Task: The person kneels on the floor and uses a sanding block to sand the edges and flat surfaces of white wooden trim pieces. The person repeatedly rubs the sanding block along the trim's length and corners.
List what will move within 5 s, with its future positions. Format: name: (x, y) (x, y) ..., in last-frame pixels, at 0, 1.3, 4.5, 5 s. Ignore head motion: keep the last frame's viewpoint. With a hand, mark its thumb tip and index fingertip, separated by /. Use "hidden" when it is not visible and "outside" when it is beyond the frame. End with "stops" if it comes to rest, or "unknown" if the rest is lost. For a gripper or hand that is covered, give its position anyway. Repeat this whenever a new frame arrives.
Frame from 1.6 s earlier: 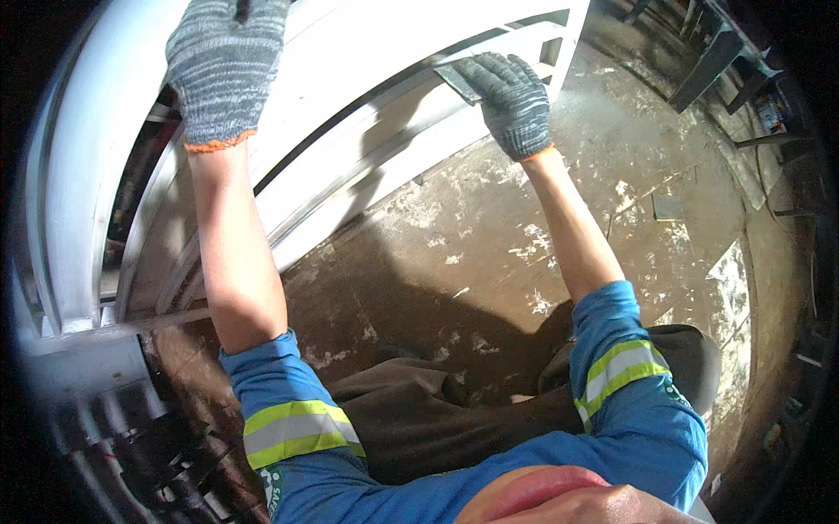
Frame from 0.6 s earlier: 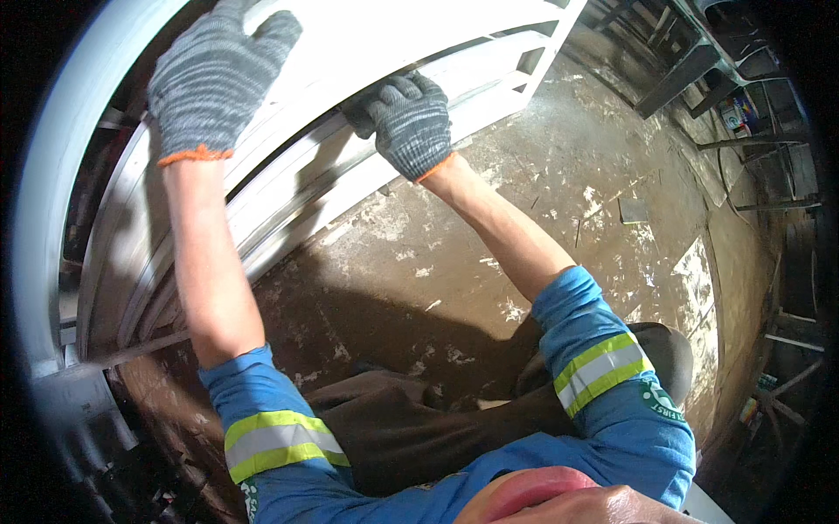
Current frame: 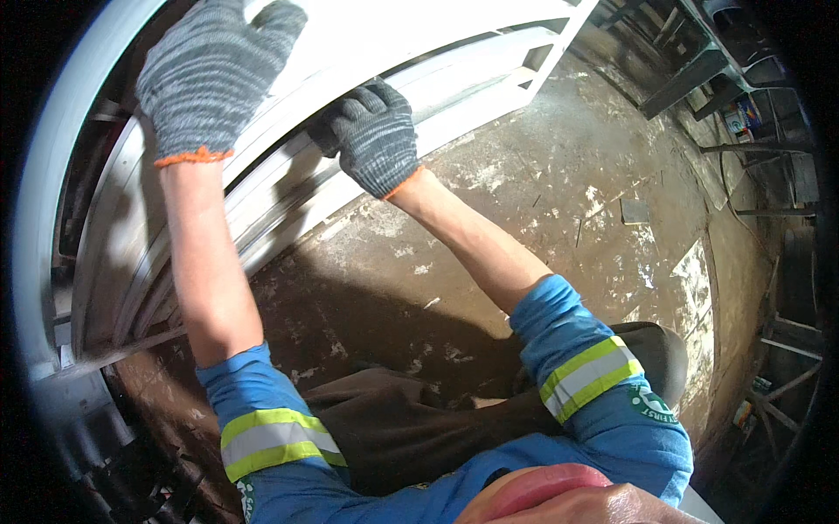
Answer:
dark gray folded sandpaper pad: (328, 131) (423, 72) (382, 155) (343, 182)
left hand: (278, 11)/outside (268, 23)/outside (174, 38)/(162, 11) (209, 22)/outside
right hand: (361, 125)/(355, 115) (458, 68)/(438, 62) (392, 151)/(385, 136) (351, 192)/(348, 178)

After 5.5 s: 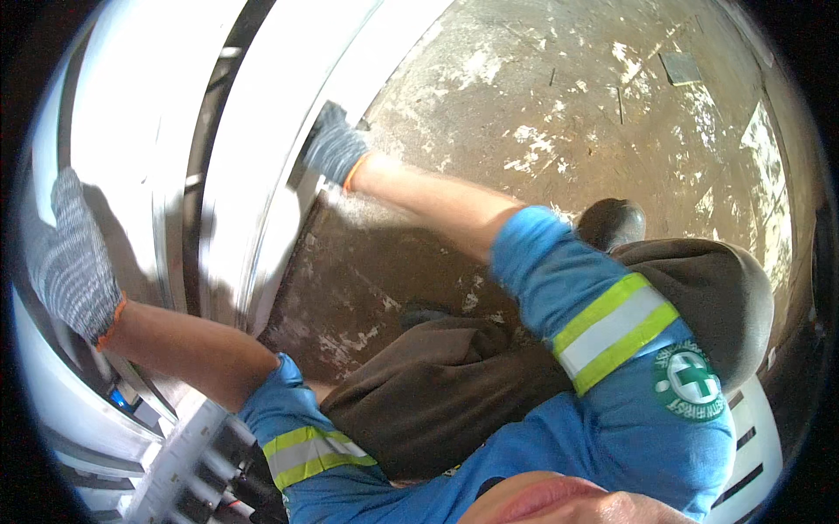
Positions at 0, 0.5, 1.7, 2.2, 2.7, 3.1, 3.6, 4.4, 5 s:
dark gray folded sandpaper pad: (312, 141) (364, 53) (367, 43) outside outside (336, 88) (305, 163) (367, 52) (359, 125)
left hand: (67, 186)/(38, 204) (68, 209)/(36, 233) (72, 204)/(44, 228) (71, 212)/(42, 242) (71, 230)/(42, 245) (75, 226)/(45, 228) (66, 209)/(37, 229) unknown
right hand: (315, 151)/(310, 130) (371, 74)/(364, 53) (359, 74)/(354, 57) (410, 4)/outside outside (348, 82)/(343, 71) (317, 167)/(314, 146) (371, 53)/(361, 43) (326, 256)/(327, 234)

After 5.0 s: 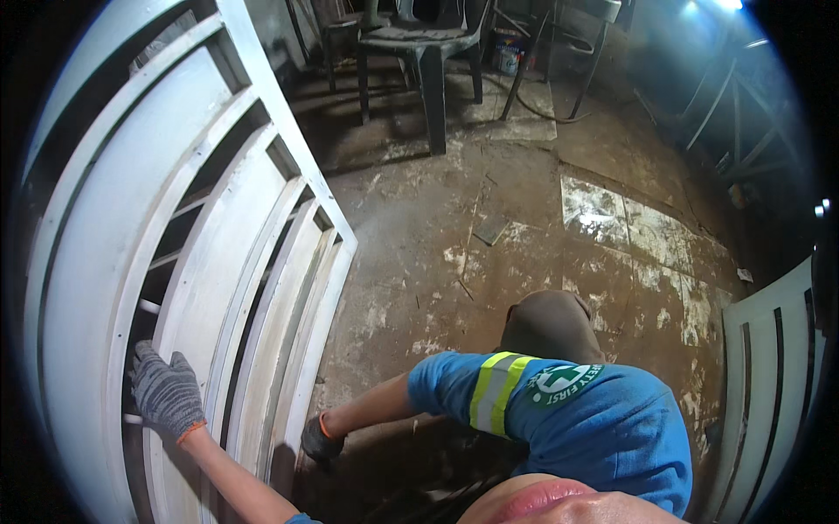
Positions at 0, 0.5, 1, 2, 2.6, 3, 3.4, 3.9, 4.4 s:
dark gray folded sandpaper pad: (323, 368) (333, 415) (325, 447) (355, 518) outside outside outside outside (292, 445)
left hand: (169, 358)/(143, 345) (323, 398)/(312, 374) (319, 459)/(313, 450) outside outside outside outside outside (290, 453)/(280, 445)
right hand: (322, 463)/(319, 450) (328, 404)/(318, 402) (357, 264)/(339, 248) (317, 401)/(295, 381) outside (300, 449)/(280, 435) outside (288, 487)/(283, 490) (255, 319)/(254, 307)

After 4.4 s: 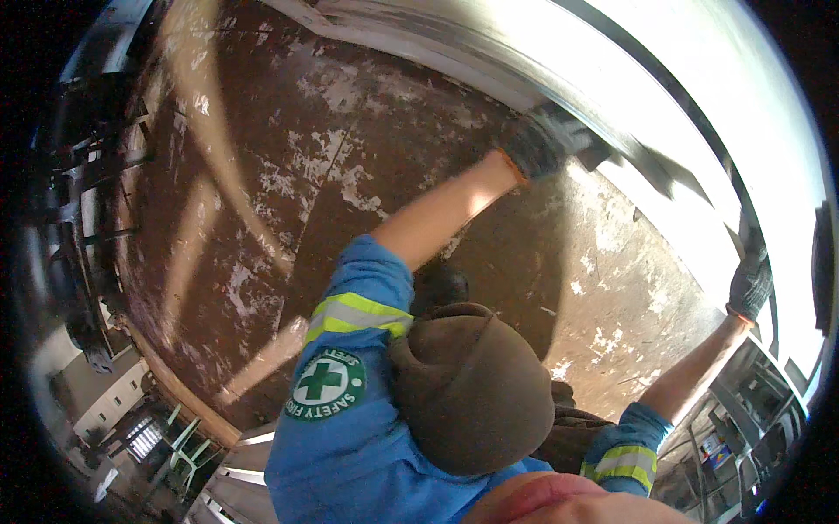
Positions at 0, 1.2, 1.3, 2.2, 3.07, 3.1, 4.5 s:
dark gray folded sandpaper pad: (587, 148) (532, 97) (466, 55) (575, 126) (548, 95) (516, 83) (599, 207)
left hand: (575, 136)/(587, 122) (542, 110)/(550, 91) (477, 72)/(482, 52) (575, 116)/(584, 92) (557, 110)/(565, 91) (531, 96)/(537, 77) (587, 219)/(595, 197)
right hand: (757, 249)/(758, 237) (761, 253)/(762, 244) (759, 252)/(762, 241) (753, 240)/(757, 237) (765, 247)/(768, 239) (763, 245)/(766, 238) (671, 270)/(684, 250)

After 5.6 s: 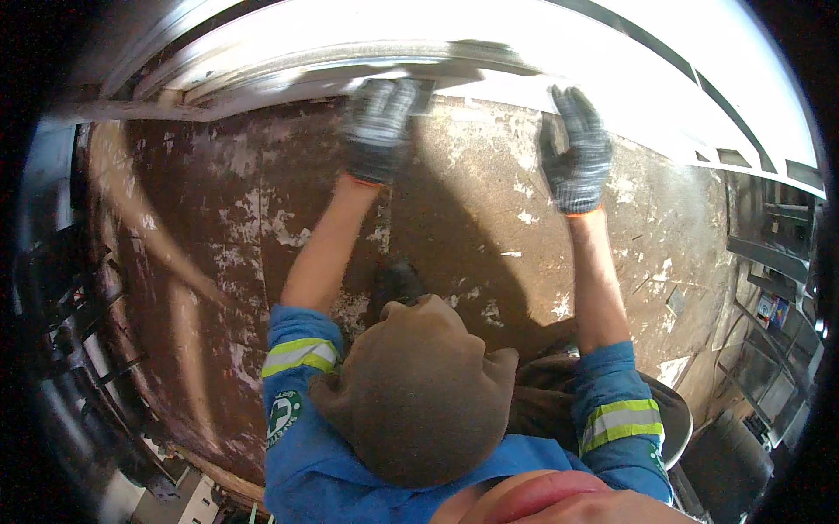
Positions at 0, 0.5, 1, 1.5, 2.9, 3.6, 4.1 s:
dark gray folded sandpaper pad: (414, 96) (319, 80) (496, 96) (381, 93) (348, 75) (285, 81) (320, 82)
left hand: (394, 115)/(406, 92) (322, 91)/(317, 68) (473, 92)/(481, 74) (372, 107)/(379, 81) (368, 73)/(372, 56) (298, 89)/(297, 74) (336, 89)/(346, 71)
right hand: (551, 122)/(554, 89) (646, 81)/(658, 46) (673, 93)/(682, 65) (670, 92)/(684, 64) (667, 88)/(688, 68) (677, 90)/(689, 61) (675, 84)/(689, 61)

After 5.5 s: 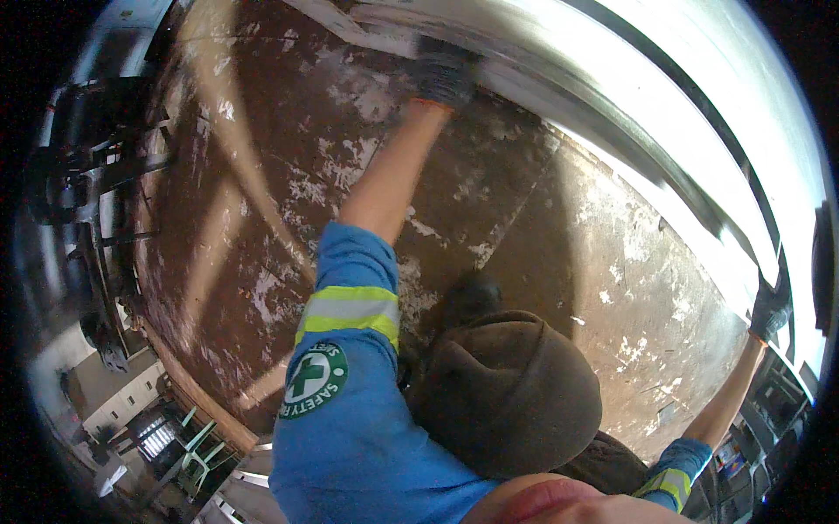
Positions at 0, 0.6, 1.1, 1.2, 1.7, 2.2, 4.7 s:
dark gray folded sandpaper pad: (459, 58) (468, 69) (663, 291) (629, 247) (619, 208) (653, 205) (634, 159)
left hand: (470, 77)/(467, 59) (495, 70)/(497, 50) (648, 278)/(664, 279) (607, 250)/(623, 248) (592, 195)/(598, 186) (634, 199)/(641, 196) unknown
right hand: (767, 268)/(782, 253) (755, 255)/(776, 246) (686, 291)/(702, 269) (629, 282)/(642, 256) (621, 233)/(631, 225) (641, 218)/(656, 204) (631, 163)/(643, 144)

